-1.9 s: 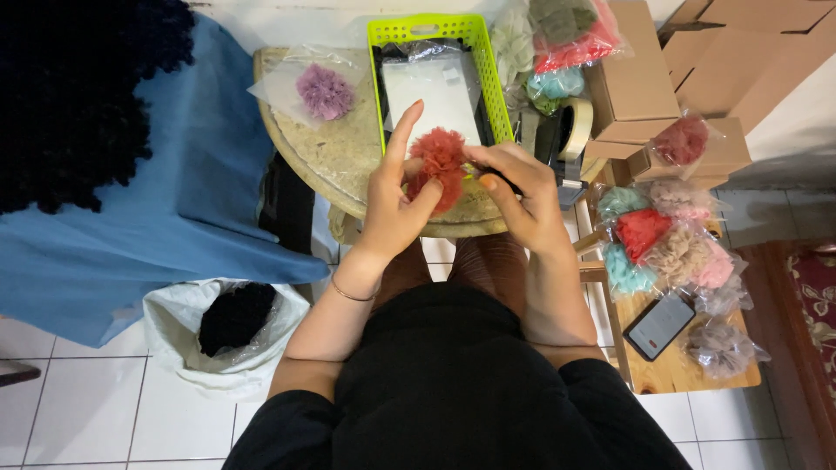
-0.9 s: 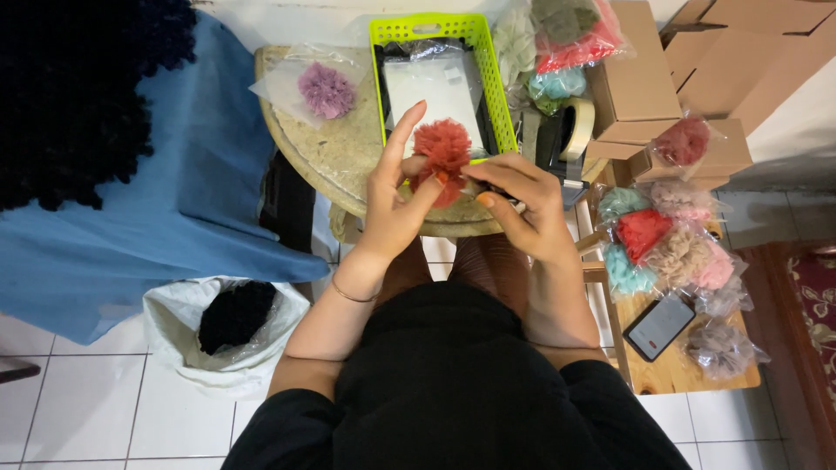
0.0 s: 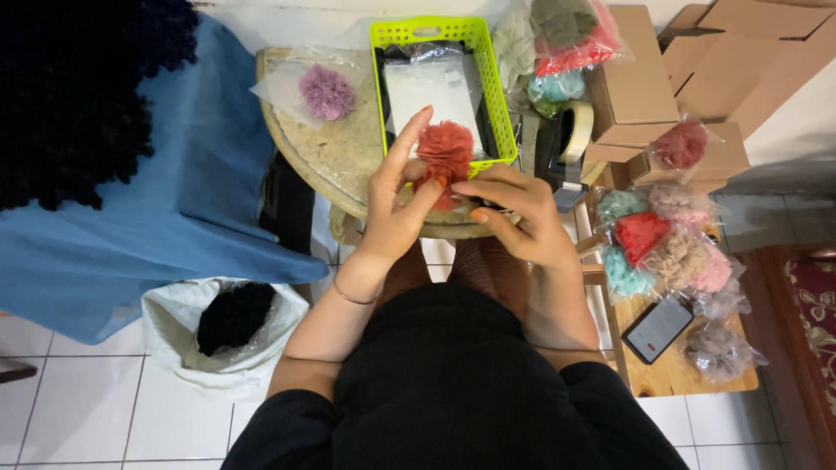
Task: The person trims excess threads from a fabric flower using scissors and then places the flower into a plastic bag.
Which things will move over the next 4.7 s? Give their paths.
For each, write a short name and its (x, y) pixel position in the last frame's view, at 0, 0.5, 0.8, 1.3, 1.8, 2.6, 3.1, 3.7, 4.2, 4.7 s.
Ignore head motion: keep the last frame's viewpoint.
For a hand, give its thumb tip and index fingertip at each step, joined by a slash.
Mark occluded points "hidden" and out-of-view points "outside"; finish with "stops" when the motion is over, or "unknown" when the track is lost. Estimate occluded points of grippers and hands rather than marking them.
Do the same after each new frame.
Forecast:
small black thread snips: (489, 205) (501, 194) (488, 197) (478, 189) (482, 202) (508, 190) (479, 214) (496, 197) (503, 179) (514, 177)
left hand: (441, 178)/(425, 113) (440, 187)/(432, 120) (442, 191)/(432, 125) (451, 179)/(439, 119) (442, 179)/(442, 129) (458, 188)/(447, 123) (450, 179)/(422, 105) (447, 184)/(428, 117) (455, 196)/(445, 132) (458, 198)/(452, 135)
right hand: (473, 208)/(455, 184) (490, 198)/(478, 173) (474, 202)/(463, 177) (481, 190)/(468, 175) (481, 203)/(465, 178) (496, 193)/(483, 164) (460, 220)/(450, 197) (487, 194)/(474, 175) (499, 181)/(486, 154) (508, 185)/(499, 156)

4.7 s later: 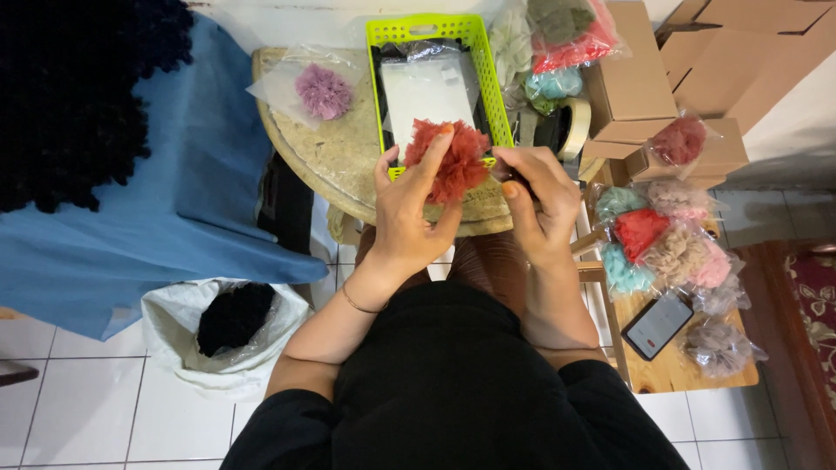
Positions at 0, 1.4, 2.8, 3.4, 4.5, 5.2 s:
red fabric flower: (451, 159) (455, 160) (466, 173) (468, 186) (452, 167) (355, 107)
small black thread snips: (511, 175) (513, 182) (509, 167) (510, 173) hidden (452, 198)
left hand: (455, 196)/(448, 133) (454, 193)/(433, 117) (457, 202)/(445, 127) (452, 217)/(462, 138) (434, 173)/(427, 101) (351, 118)/(314, 70)
right hand: (505, 183)/(495, 154) (511, 188)/(498, 168) (511, 173)/(500, 145) (512, 174)/(499, 152) (485, 182)/(458, 164) (436, 203)/(448, 186)

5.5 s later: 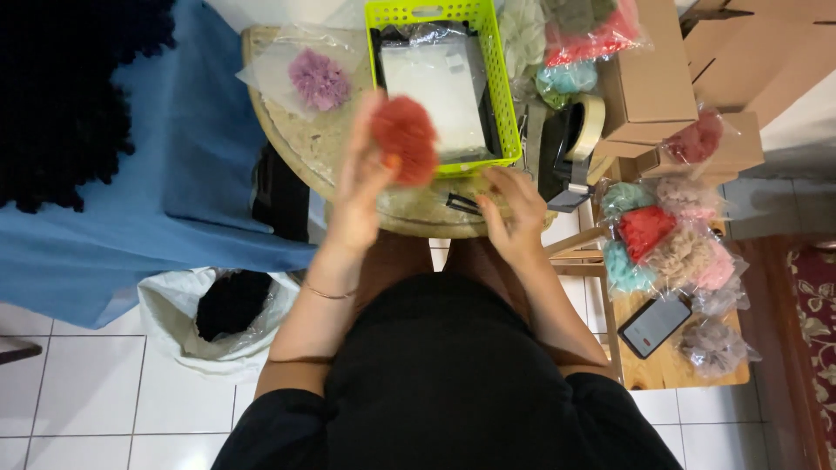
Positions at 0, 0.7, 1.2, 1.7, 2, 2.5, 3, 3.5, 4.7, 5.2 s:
red fabric flower: (404, 138) (560, 125) (544, 126) (542, 135) (549, 131) (521, 162) (542, 143) (525, 169) (541, 168) (516, 103)
clear plastic bag: hidden hidden (430, 100) (430, 101) (433, 80) (438, 72) (374, 53) (455, 115) (460, 170) (463, 164)
left hand: (396, 153)/(374, 93) (421, 99)/(440, 50) (416, 116)/(415, 80) (383, 108)/(408, 59) (396, 57)/(405, 17) (407, 54)/(413, 6) (385, 43)/outside (406, 141)/(428, 100) (447, 130)/(454, 140) (464, 150)/(465, 159)
right hand: (476, 196)/(483, 171) (563, 123)/(600, 94) (550, 130)/(569, 98) (548, 139)/(569, 106) (557, 139)/(581, 100) (536, 147)/(521, 137) (535, 107)/(555, 55) (504, 145)/(504, 151) (537, 162)/(526, 114) (518, 77)/(535, 49)

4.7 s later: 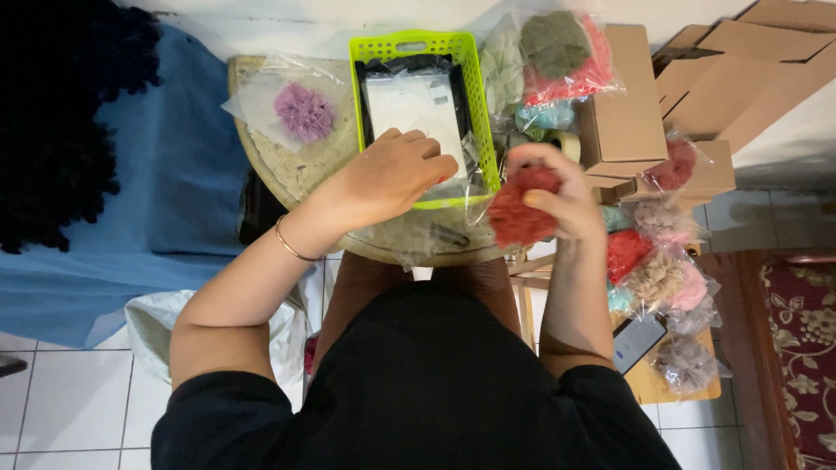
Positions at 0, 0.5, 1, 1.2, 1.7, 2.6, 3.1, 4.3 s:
red fabric flower: (524, 208) (500, 147) (477, 167) (471, 194) (468, 206) (437, 215) (434, 209) (415, 202)
clear plastic bag: (447, 209) (450, 204) (396, 192) (382, 175) (398, 177) (422, 214) (437, 214) (445, 211)
left hand: (434, 171)/(441, 180) (450, 191)/(452, 199) (460, 174)/(466, 188) (474, 185)/(477, 195) (473, 198)/(518, 178) (365, 177)/(401, 158) (387, 177)/(424, 156) (428, 214)/(414, 152)
right hand: (520, 204)/(510, 154) (502, 122)/(517, 97) (495, 152)/(496, 136) (484, 168)/(476, 152) (472, 210)/(474, 187) (464, 216)/(448, 167) (451, 198)/(446, 165) (437, 209)/(424, 177)

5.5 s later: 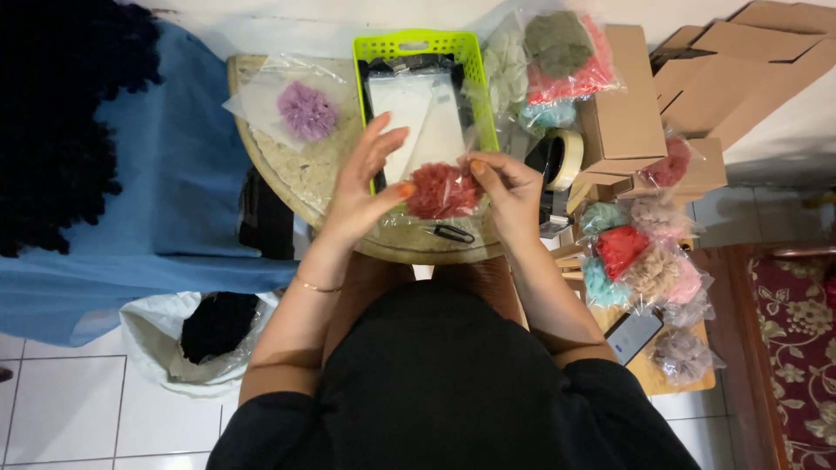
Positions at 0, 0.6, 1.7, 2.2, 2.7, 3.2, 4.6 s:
red fabric flower: (443, 191) (440, 230) (388, 285) (406, 288) (409, 290) (415, 294) (419, 296)
small black thread snips: (451, 232) hidden (496, 235) (501, 248) stops
clear plastic bag: (438, 170) (436, 200) (412, 263) (439, 268) (444, 270) (450, 274) (456, 280)
left hand: (422, 193)/(384, 112) (443, 209)/(433, 180) (401, 258)/(403, 253) (420, 265)/(424, 263) (424, 268)/(429, 267) (430, 272)/(434, 273) (435, 278)/(441, 279)
right hand: (466, 163)/(467, 157) (470, 190)/(478, 189) (485, 237)/(489, 228) (489, 249)/(476, 229) (488, 249)/(479, 230) (484, 252)/(473, 234) (483, 249)/(473, 236)

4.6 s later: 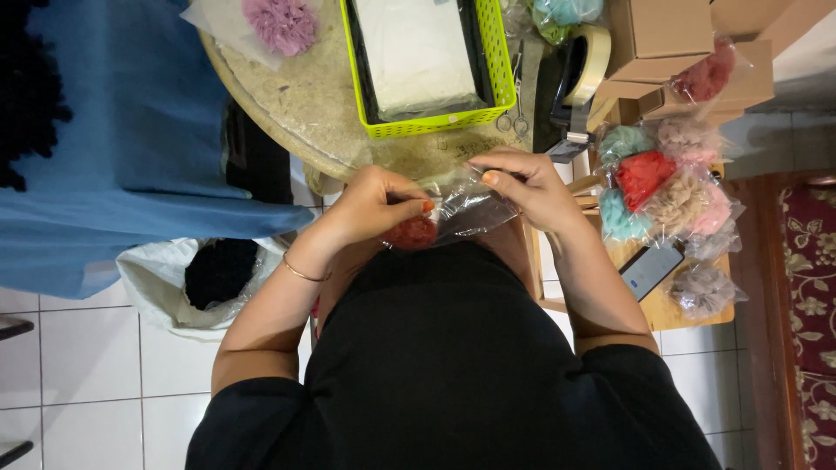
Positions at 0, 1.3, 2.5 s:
red fabric flower: (410, 230) (426, 221) (420, 254)
small black thread snips: (507, 174) (491, 140) (491, 140)
clear plastic bag: (451, 210) (427, 189) (431, 238)
left hand: (428, 209)/(435, 209) (414, 176)/(417, 173) (412, 245)/(403, 192)
right hand: (481, 174)/(470, 160) (444, 190)/(447, 171) (469, 216)/(454, 223)

